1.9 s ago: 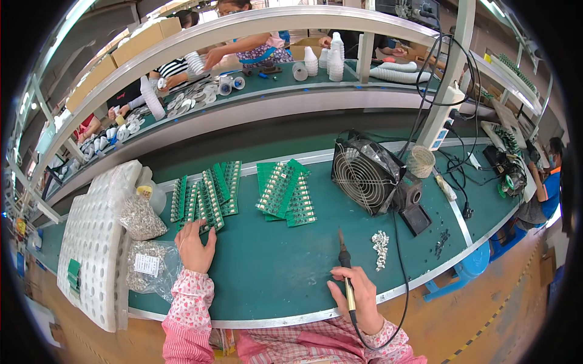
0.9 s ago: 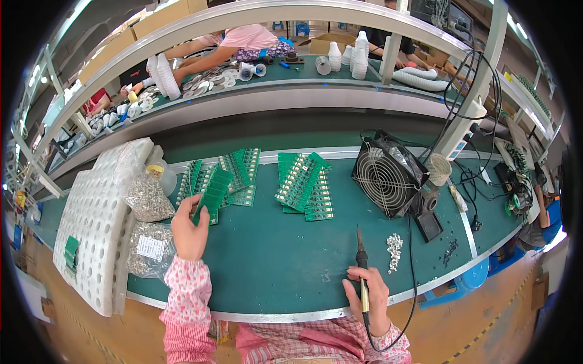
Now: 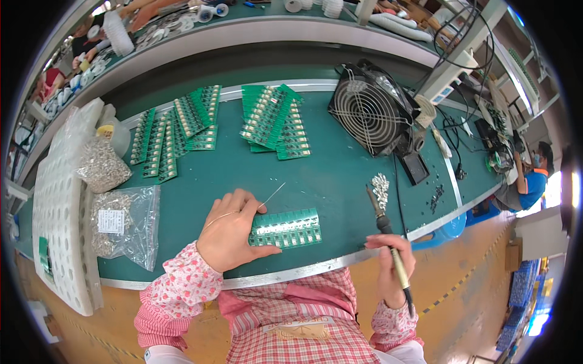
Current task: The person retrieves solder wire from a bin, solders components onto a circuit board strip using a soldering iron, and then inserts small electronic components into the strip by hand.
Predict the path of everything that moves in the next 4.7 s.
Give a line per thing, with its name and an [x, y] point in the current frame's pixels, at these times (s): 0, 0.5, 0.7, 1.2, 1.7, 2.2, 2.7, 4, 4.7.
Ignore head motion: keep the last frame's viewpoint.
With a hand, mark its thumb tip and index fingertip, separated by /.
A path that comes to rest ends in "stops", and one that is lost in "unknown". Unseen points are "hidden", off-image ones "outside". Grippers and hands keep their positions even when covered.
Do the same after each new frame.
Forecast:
soldering iron with yellow and black handle: [390, 240] [453, 212] [457, 195] [434, 158] stops
green circuit board strip: [283, 228] [293, 230] [287, 240] [285, 191] [267, 188] [269, 203] [263, 213] [276, 217] [266, 202]
thin solder wire: [239, 212] [242, 206] [237, 208] [225, 201] [211, 194] [222, 196] [218, 197] [230, 198] [222, 197]
small white electronic component: hidden hidden hidden hidden hidden [303, 179] [282, 185] [289, 186] [276, 165]
left hand: [271, 249]/[261, 210] [279, 252]/[268, 213] [282, 254]/[271, 232] [279, 191]/[282, 176] [270, 195]/[265, 172] [283, 202]/[276, 178] [279, 194]/[274, 191] [290, 211]/[283, 195] [278, 191]/[275, 184]
right hand: [378, 248]/[381, 238] [455, 210]/[451, 200] [457, 190]/[451, 181] [415, 173]/[409, 166] [376, 192]/[377, 187] [309, 179]/[304, 179] [286, 186]/[288, 182] [296, 187]/[301, 185] [376, 195]/[381, 189]

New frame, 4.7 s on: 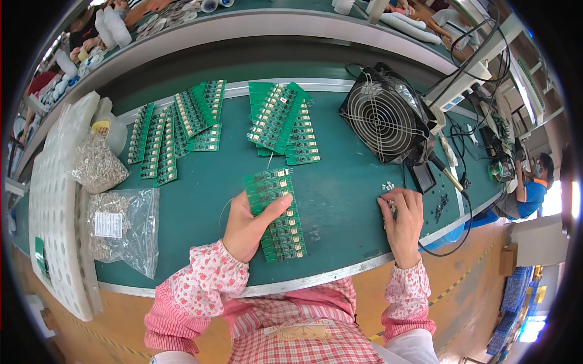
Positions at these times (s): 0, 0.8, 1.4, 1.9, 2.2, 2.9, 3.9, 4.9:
small white electronic component: [285, 172] [290, 173] [293, 179] [296, 186] hidden hidden hidden hidden
small white electronic component: hidden [365, 196] [299, 190] [299, 194] [301, 194] [300, 182] stops
small white electronic component: hidden hidden hidden hidden hidden hidden [359, 200] [312, 193]
left hand: [286, 200]/[283, 191] [291, 200]/[289, 194] [292, 205]/[290, 194] [298, 215]/[295, 198] [300, 214]/[298, 198] [299, 217]/[295, 197] [299, 216]/[297, 199] [298, 213]/[293, 195]
right hand: [383, 203]/[389, 197] [369, 203]/[371, 193] [304, 192]/[299, 190] [302, 195]/[301, 193] [306, 195]/[302, 193] [362, 202]/[372, 191] [363, 206]/[364, 198] [318, 197]/[314, 197]

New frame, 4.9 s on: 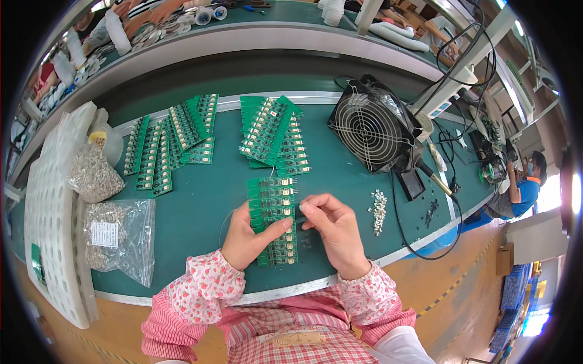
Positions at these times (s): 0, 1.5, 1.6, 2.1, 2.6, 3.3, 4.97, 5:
small white electronic component: hidden hidden [360, 210] [305, 209] [298, 212] [291, 204] hidden hidden
right hand: [308, 206]/[304, 207] [366, 215]/[370, 211] [366, 214]/[369, 210] [312, 207]/[305, 208] [302, 211]/[300, 211] [341, 210]/[351, 199] [300, 209]/[300, 213] [301, 210]/[300, 214]

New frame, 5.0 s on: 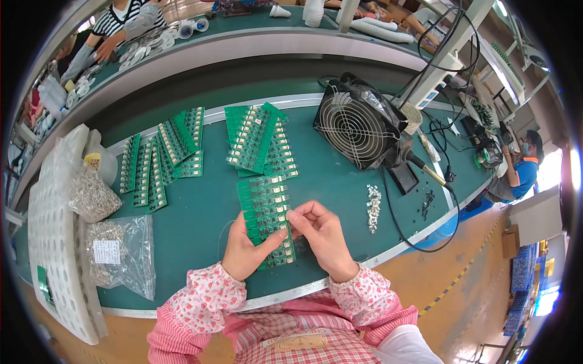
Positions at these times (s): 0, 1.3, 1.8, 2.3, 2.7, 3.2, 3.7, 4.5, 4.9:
small white electronic component: hidden hidden [359, 213] [341, 210] [308, 217] [295, 218] [293, 221] [292, 224] hidden
right hand: [291, 214]/[291, 218] [371, 215]/[374, 210] [363, 216]/[369, 213] [343, 214]/[345, 211] [312, 220]/[308, 213] [298, 220]/[303, 208] [296, 220]/[305, 208] [297, 226]/[306, 211] [371, 225]/[374, 220]

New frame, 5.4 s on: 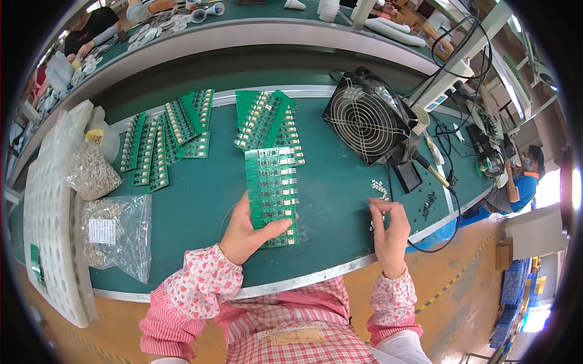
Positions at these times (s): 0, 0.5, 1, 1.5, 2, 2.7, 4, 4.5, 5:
small white electronic component: [369, 199] [347, 201] [317, 214] [297, 219] [298, 222] [299, 210] hidden hidden hidden
small white electronic component: hidden hidden hidden hidden hidden [355, 196] [315, 224] [300, 217] [301, 219]
left hand: [288, 223]/[281, 192] [287, 221]/[280, 189] [289, 223]/[282, 192] [291, 230]/[283, 197] [295, 238]/[288, 196] [291, 224]/[287, 194] stops
right hand: [369, 210]/[375, 209] [347, 209]/[354, 206] [320, 216]/[319, 210] [301, 220]/[302, 219] [300, 223]/[306, 222] [357, 205]/[360, 199] [325, 222]/[324, 219] [304, 218]/[303, 218] [305, 222]/[305, 221]

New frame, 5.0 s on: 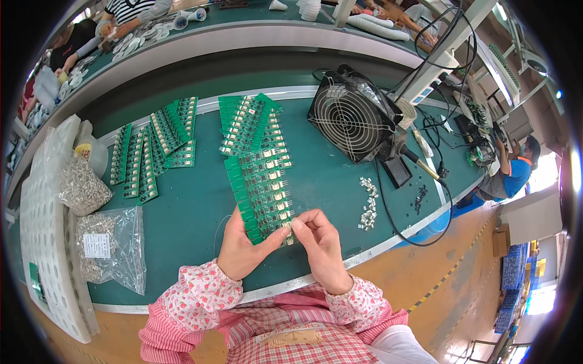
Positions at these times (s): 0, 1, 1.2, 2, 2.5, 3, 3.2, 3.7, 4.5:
small white electronic component: hidden hidden hidden [333, 211] [309, 224] [304, 219] [291, 220] [293, 222] hidden
right hand: [294, 224]/[294, 224] [289, 222]/[293, 221] [306, 227]/[314, 218] [336, 217]/[341, 212] [313, 229]/[314, 226] [308, 220]/[309, 217] [296, 220]/[298, 221] [295, 221]/[297, 221] [337, 220]/[346, 211]

